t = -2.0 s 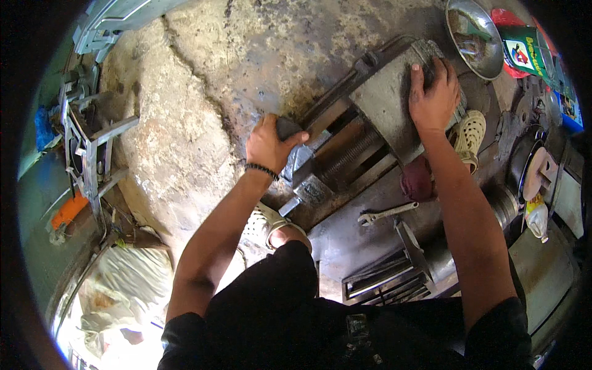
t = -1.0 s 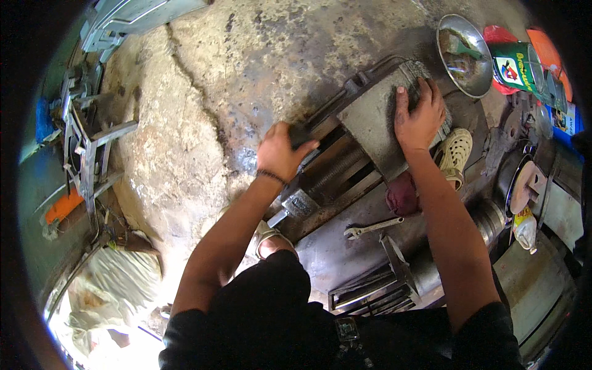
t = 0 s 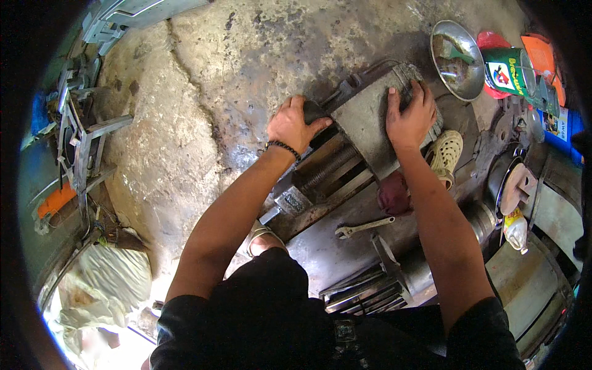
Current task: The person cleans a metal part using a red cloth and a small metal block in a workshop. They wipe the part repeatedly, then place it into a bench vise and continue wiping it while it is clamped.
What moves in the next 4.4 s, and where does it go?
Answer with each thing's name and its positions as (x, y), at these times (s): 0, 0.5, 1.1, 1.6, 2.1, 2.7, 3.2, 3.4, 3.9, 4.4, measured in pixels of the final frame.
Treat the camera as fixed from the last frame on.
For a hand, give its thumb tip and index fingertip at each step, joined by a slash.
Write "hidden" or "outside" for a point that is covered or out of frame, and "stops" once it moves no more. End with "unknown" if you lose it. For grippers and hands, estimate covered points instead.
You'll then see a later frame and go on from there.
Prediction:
small grey rectangular block: (313, 113) (288, 74) (338, 37) (383, 13) (278, 141) (297, 126) (314, 112) (291, 132) (312, 111) (314, 110)
left hand: (330, 123)/(300, 104) (317, 81)/(278, 67) (443, 73)/(435, 52) (431, 20)/outside (292, 153)/(266, 139) (314, 136)/(285, 123) (330, 128)/(299, 116) (314, 136)/(282, 131) (328, 126)/(298, 114) (328, 125)/(300, 112)
right hand: (392, 90)/(414, 81) (388, 90)/(412, 82) (352, 101)/(362, 84) (382, 90)/(397, 80) (391, 88)/(410, 79) (388, 89)/(411, 80) stops

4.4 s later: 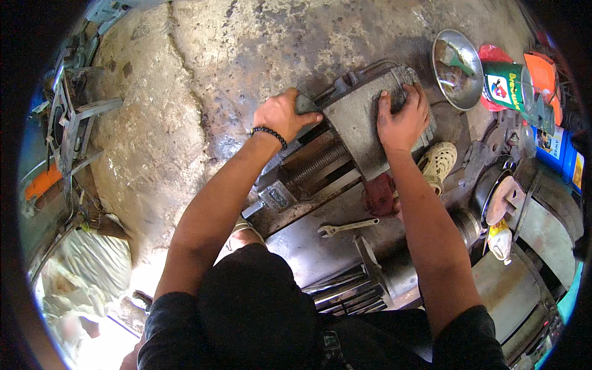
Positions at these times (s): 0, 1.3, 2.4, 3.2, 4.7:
small grey rectangular block: (306, 105) (302, 100) (319, 108) (318, 112) (304, 112)
left hand: (320, 121)/(291, 107) (314, 114)/(308, 96) (324, 124)/(319, 106) (319, 124)/(313, 108) (311, 128)/(307, 88)

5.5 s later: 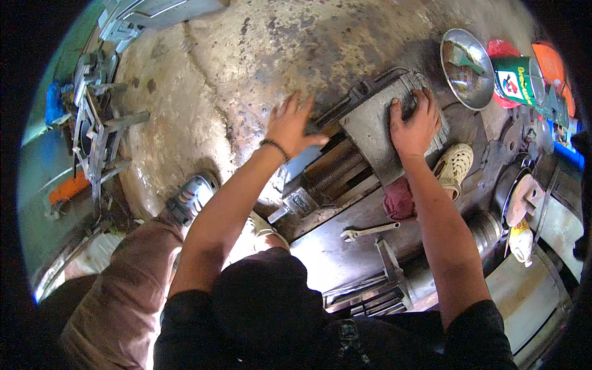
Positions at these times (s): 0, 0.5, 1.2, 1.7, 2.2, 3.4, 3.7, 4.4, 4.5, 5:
small grey rectangular block: (310, 131) (304, 137) (295, 145) (307, 131) (310, 135) (309, 147) stops
right hand: (396, 102)/(417, 91) (396, 100)/(417, 89) (397, 100)/(418, 90) (396, 100)/(416, 90) (412, 170)/(431, 160) (527, 205)/(526, 199) (535, 310)/(535, 305) outside outside (557, 299)/(556, 289)

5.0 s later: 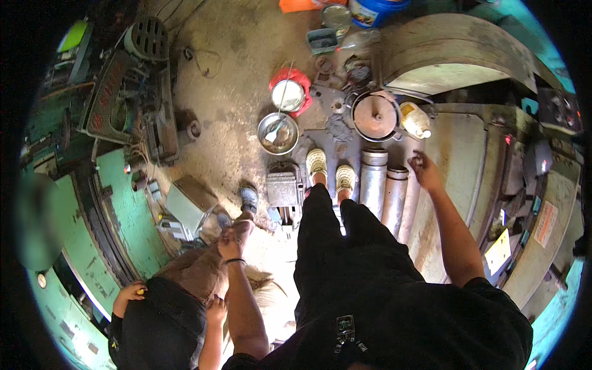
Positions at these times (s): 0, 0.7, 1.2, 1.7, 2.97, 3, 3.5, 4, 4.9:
dark red cloth: (307, 193) (307, 193) (311, 201) (282, 171) (359, 109) (355, 109) (252, 28) (113, 58) (135, 78)
left hand: (230, 228)/(226, 227) (302, 231)/(300, 229) (310, 207)/(306, 208) (284, 193)/(286, 178) (338, 114)/(335, 95) (340, 121)/(337, 102) (218, 17)/(254, 7) (67, 97)/(83, 75) (108, 82)/(123, 74)
right hand: (408, 163)/(414, 152) (335, 186)/(341, 179) (373, 172)/(378, 170) (283, 173)/(278, 166) (335, 124)/(358, 41) (333, 126)/(359, 48) (180, 76)/(203, 2) (96, 76)/(111, 37) (124, 103)/(117, 81)

